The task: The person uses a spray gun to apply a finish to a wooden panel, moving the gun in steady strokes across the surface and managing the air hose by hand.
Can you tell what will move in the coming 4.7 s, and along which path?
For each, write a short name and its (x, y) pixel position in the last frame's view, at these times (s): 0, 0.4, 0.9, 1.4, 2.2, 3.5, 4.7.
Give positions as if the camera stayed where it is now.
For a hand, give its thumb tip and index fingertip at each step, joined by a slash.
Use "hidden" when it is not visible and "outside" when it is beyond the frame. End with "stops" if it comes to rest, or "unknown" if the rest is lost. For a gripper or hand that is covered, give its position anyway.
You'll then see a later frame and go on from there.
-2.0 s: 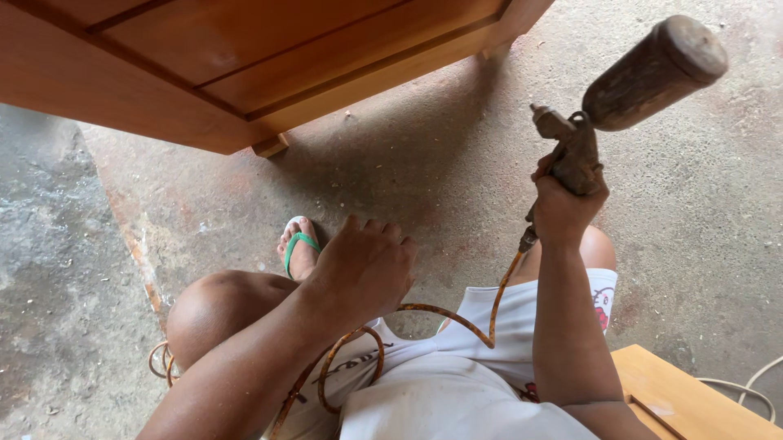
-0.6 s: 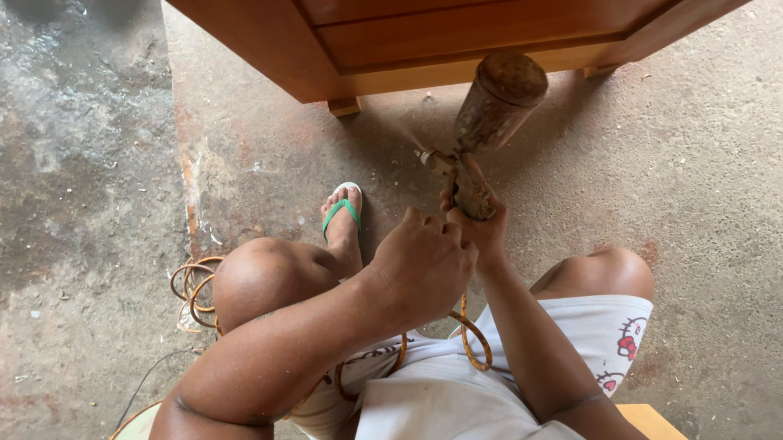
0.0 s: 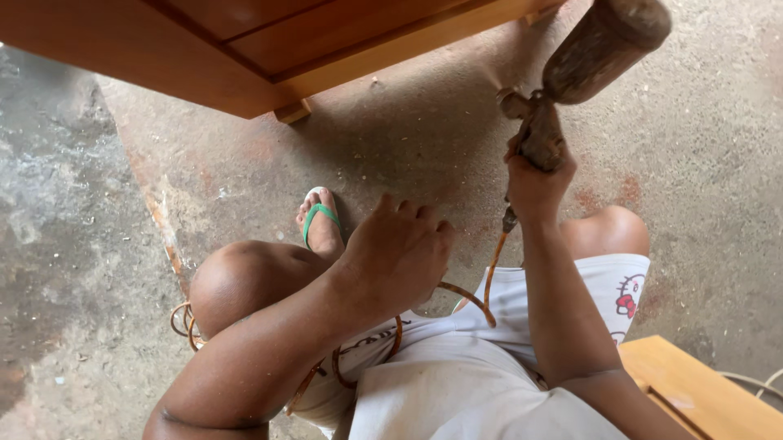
metal spray gun with paint cup: (541, 114) (622, 105) (573, 116) (461, 136) (590, 149) (608, 169) (439, 164)
orange coiled air hose: (491, 321) (502, 291) (486, 286) (461, 311) (477, 329) (484, 361) (476, 391)
left hand: (436, 256)/(429, 241) (443, 259)/(437, 242) (454, 260)/(446, 244) (433, 257)/(425, 248) (421, 266)/(410, 240) (425, 274)/(415, 245) (478, 335)/(475, 311)
right hand: (517, 150)/(522, 128) (577, 136)/(602, 108) (536, 144)/(554, 118) (444, 173)/(441, 164) (541, 177)/(569, 145) (563, 204)/(607, 161) (450, 219)/(433, 161)

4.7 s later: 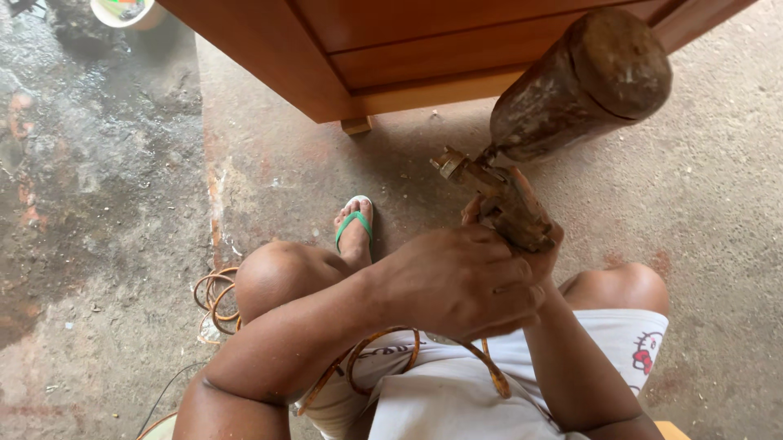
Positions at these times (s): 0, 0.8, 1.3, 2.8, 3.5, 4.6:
metal spray gun with paint cup: (499, 177) (779, 206) (651, 167) (479, 177) (626, 189) (639, 179)
orange coiled air hose: (503, 390) (528, 365) (529, 312) (481, 344) (521, 340) (519, 320)
left hand: (524, 321)/(525, 298) (539, 303)/(532, 275) (489, 291)/(485, 257) (460, 279)/(453, 256) (486, 267)/(482, 251) (480, 279)/(475, 251)
right hand: (502, 226)/(494, 175) (688, 229)/(770, 192) (608, 188)/(658, 158) (467, 211)/(473, 176) (589, 212)/(608, 187) (600, 201)/(640, 166)

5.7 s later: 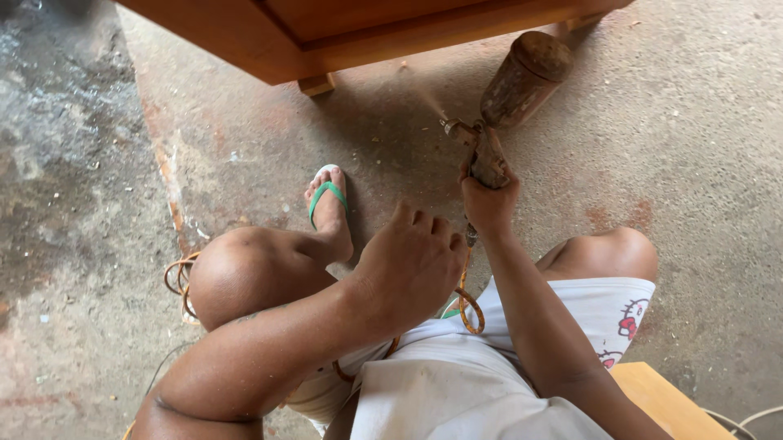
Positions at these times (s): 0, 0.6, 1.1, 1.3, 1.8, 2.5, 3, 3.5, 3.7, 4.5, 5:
metal spray gun with paint cup: (485, 137) (469, 137) (582, 146) (621, 146) (617, 143) (459, 134) (470, 131) (556, 142) (592, 143) (563, 148) (570, 252)
orange coiled air hose: (475, 330) (469, 326) (503, 324) (514, 317) (513, 315) (462, 320) (461, 308) (482, 309) (492, 302) (498, 326) (515, 392)
left hand: (444, 269)/(438, 249) (442, 265)/(437, 246) (466, 263)/(462, 247) (470, 263)/(465, 248) (460, 262)/(457, 245) (433, 265)/(430, 242) (440, 263)/(435, 242) (449, 271)/(448, 251) (453, 273)/(448, 255) (457, 260)/(454, 246) (505, 268)/(536, 237)
right hand: (468, 177)/(468, 157) (457, 179)/(460, 148) (550, 176)/(561, 158) (582, 172)/(600, 151) (576, 171)/(592, 152) (448, 170)/(445, 160) (453, 166)/(457, 174) (526, 170)/(538, 153) (555, 164)/(572, 147) (536, 178)/(542, 157) (555, 283)/(578, 241)

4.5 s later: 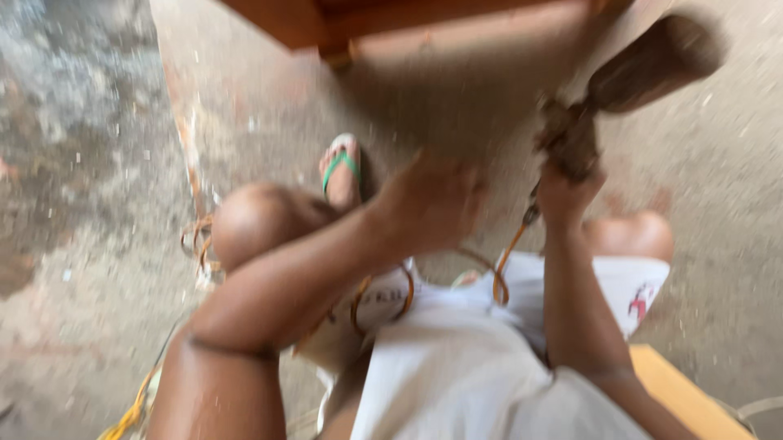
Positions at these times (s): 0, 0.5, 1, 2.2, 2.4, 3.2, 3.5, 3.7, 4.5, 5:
metal spray gun with paint cup: (580, 122) (580, 209) (477, 118) (362, 73) (346, 54) (337, 32) (370, 74) (395, 78) hidden outside
orange coiled air hose: (502, 298) (514, 348) (475, 306) (454, 220) (439, 218) (418, 217) (446, 195) (489, 254) outside outside
left hand: (467, 213)/(465, 201) (514, 212)/(546, 182) (379, 134)/(372, 117) unknown
right hand: (550, 153)/(558, 131) (562, 243)/(588, 196) (480, 152)/(488, 105) (381, 101)/(360, 62) (369, 90)/(347, 45) (366, 77)/(334, 21) (389, 101)/(369, 66) (405, 111)/(394, 79) unknown

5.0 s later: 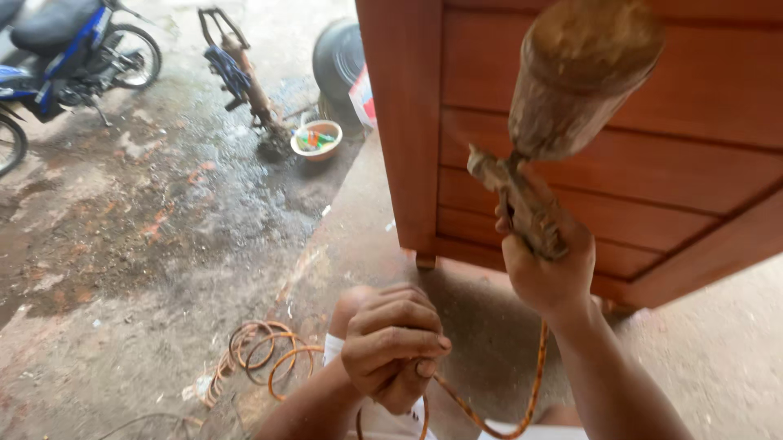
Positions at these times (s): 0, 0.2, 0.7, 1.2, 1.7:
metal spray gun with paint cup: (516, 177) (548, 73) outside (624, 215) (762, 404)
orange coiled air hose: (510, 433) (508, 381) (510, 299) (611, 430) outside
left hand: (435, 355)/(442, 342) (419, 374)/(426, 360) (419, 372)/(426, 356) (570, 197)/(597, 150) (718, 336)/(744, 322)
right hand: (515, 224)/(524, 166) (528, 141)/(547, 77) outside (629, 280)/(661, 212) (716, 432)/outside

